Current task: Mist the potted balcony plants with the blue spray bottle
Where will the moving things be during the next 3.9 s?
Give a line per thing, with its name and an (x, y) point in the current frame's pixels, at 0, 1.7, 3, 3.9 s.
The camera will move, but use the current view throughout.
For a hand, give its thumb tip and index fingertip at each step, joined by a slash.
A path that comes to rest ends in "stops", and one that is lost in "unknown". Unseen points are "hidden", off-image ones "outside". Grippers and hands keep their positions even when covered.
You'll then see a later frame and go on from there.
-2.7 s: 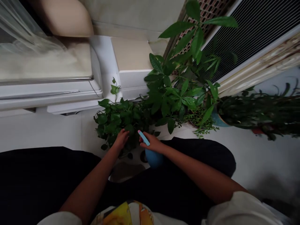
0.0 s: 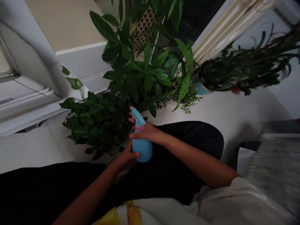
blue spray bottle: (142, 144) (147, 145) (157, 139) (153, 143)
right hand: (128, 137)/(128, 111) (132, 137)/(133, 137) (145, 128)/(143, 123) (138, 138)/(139, 135)

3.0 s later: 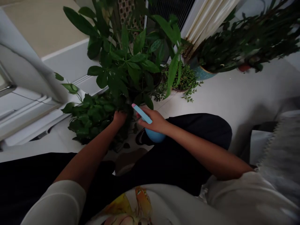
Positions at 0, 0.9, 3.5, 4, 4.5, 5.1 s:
blue spray bottle: (152, 130) (152, 136) (156, 119) (155, 128) (153, 134) (152, 137)
left hand: (125, 117)/(127, 117) (123, 110)/(124, 111) (142, 125)/(141, 125) unknown
right hand: (139, 121)/(137, 116) (135, 132)/(137, 129) (146, 105)/(146, 103) (140, 117)/(140, 115) (137, 126)/(140, 125) (136, 134)/(137, 132)

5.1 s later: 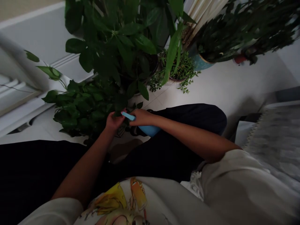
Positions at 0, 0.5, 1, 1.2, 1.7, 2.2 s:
blue spray bottle: (147, 128) (146, 114) (130, 106) (106, 121) (91, 138) (68, 146)
right hand: (130, 125)/(131, 123) (131, 100)/(131, 97) (112, 95)/(109, 83) (67, 113)/(66, 98) (1, 158)/outside (31, 101)/(71, 104)

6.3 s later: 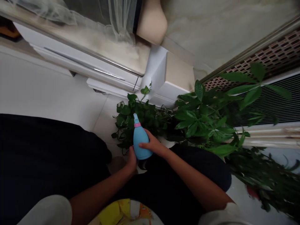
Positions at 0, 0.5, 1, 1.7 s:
blue spray bottle: (141, 141) (142, 139) (136, 145) (146, 144)
left hand: (134, 145)/(142, 146) (147, 128)/(142, 121) unknown
right hand: (138, 145)/(140, 129) (137, 154)/(140, 132) (139, 157)/(141, 139) (145, 152)/(148, 141)

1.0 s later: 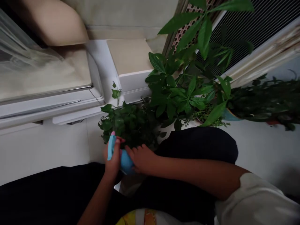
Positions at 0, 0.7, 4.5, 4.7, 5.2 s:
blue spray bottle: (124, 159) (132, 153) (130, 166) (126, 167) (123, 167)
right hand: (132, 169)/(128, 149) (137, 159)/(139, 144) unknown

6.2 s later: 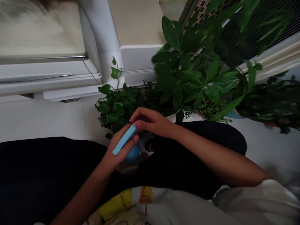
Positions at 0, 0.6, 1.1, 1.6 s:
blue spray bottle: (131, 148) (124, 151) (122, 146) (120, 145)
left hand: (140, 135)/(140, 128) (134, 135)/(135, 129) (131, 136)/(133, 127) (119, 126)/(117, 121)
right hand: (132, 124)/(132, 124) (123, 122)/(128, 127) (118, 118)/(131, 127) (120, 120)/(120, 123)

